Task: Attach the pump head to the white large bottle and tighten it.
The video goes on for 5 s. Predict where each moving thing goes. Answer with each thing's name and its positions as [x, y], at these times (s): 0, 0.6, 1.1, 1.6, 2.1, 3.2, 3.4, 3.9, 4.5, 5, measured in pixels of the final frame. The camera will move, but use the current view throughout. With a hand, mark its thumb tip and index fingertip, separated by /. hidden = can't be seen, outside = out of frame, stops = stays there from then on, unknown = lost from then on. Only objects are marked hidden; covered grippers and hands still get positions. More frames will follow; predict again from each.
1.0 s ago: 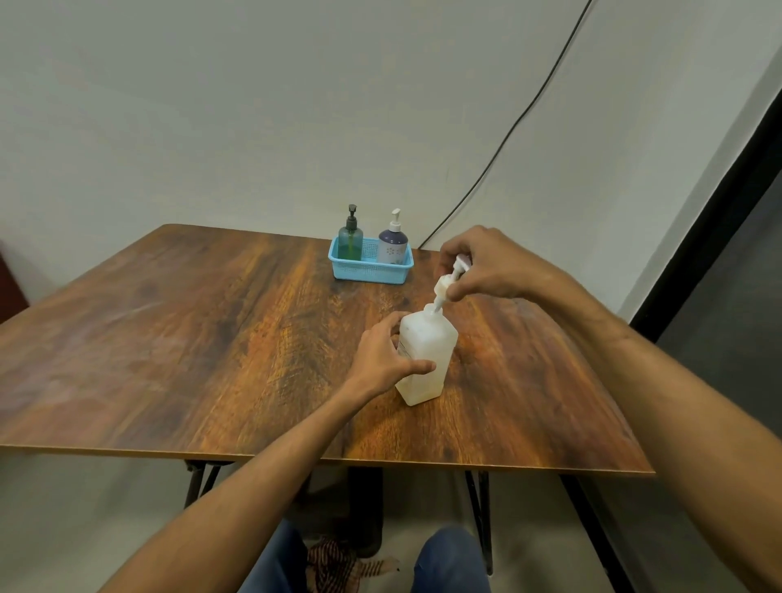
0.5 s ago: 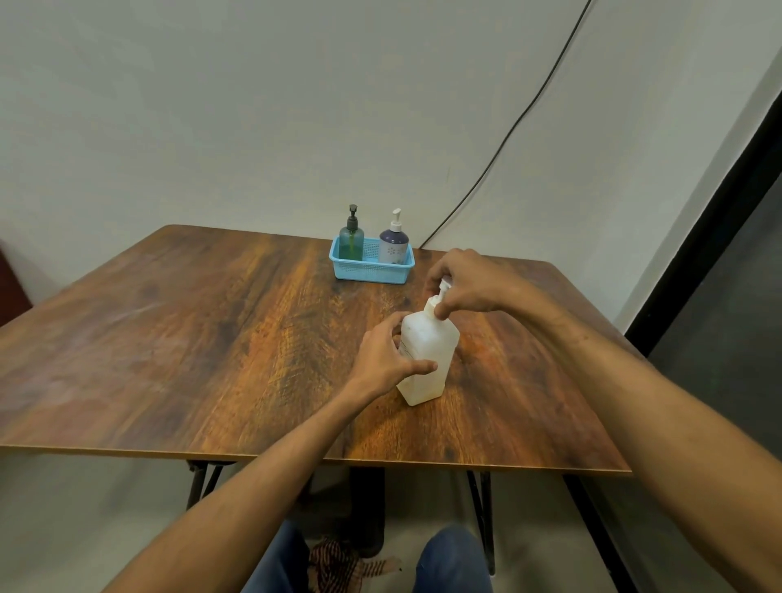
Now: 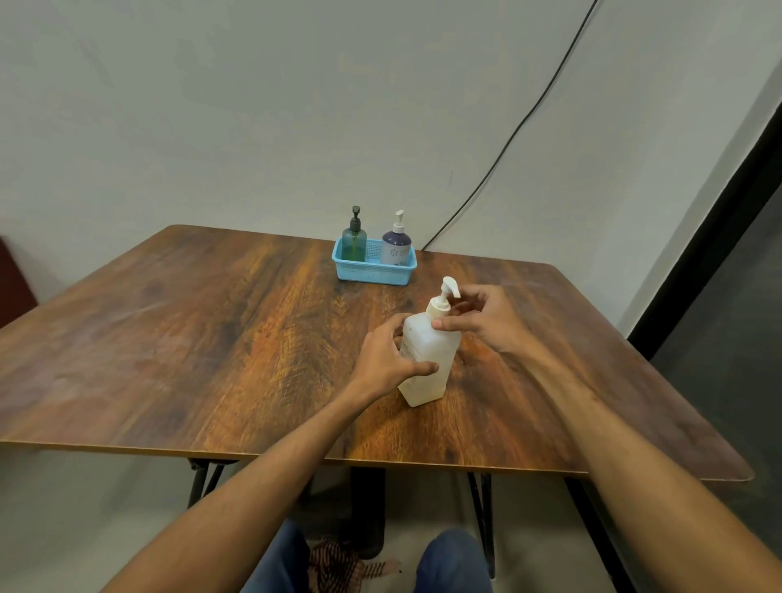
right hand: [436, 326]/[438, 302] [437, 320]/[434, 299] [430, 321]/[436, 291] [420, 317]/[438, 295] [434, 316]/[439, 289] stops

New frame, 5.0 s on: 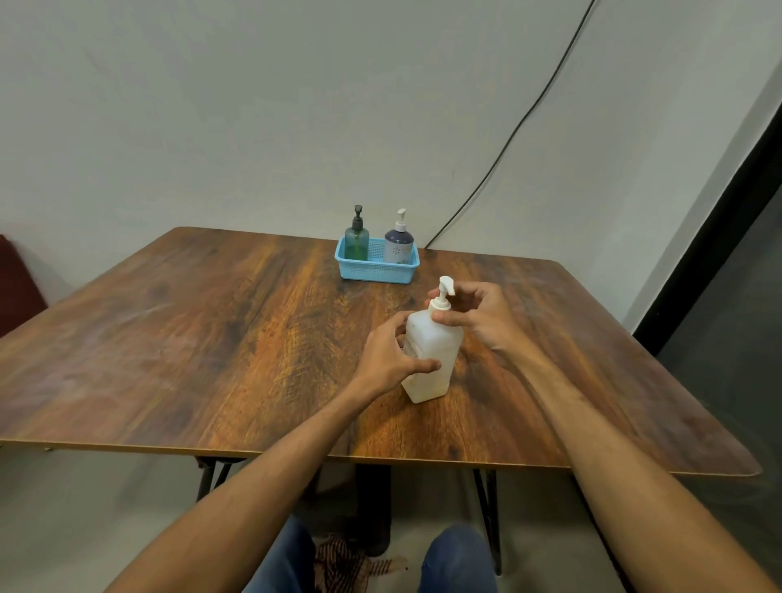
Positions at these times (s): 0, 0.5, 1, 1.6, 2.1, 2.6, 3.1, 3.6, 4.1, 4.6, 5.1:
large white plastic bottle: [431, 353] [431, 354] [433, 354] [431, 353] [443, 352] [442, 353] [441, 352] [437, 316] [462, 190] [526, 159] [543, 216]
white pump head: [442, 293] [441, 294] [442, 294] [441, 293] [455, 291] [454, 293] [454, 291] [450, 261] [476, 149] [530, 132] [543, 198]
left hand: [439, 361]/[418, 315] [440, 361]/[419, 315] [449, 360]/[417, 316] [447, 358]/[414, 317] [434, 356]/[417, 335] [423, 357]/[420, 312] [429, 355]/[431, 323] [435, 324]/[429, 288] [465, 185]/[451, 172] [532, 164]/[510, 151] [548, 227]/[533, 210]
right hand: [434, 316]/[436, 294] [433, 313]/[437, 292] [428, 315]/[434, 293] [427, 314]/[432, 292] [447, 318]/[449, 282] [426, 373]/[460, 333] [429, 366]/[454, 330] [438, 335]/[448, 293] [465, 213]/[472, 182] [533, 165]/[535, 148] [552, 225]/[549, 208]

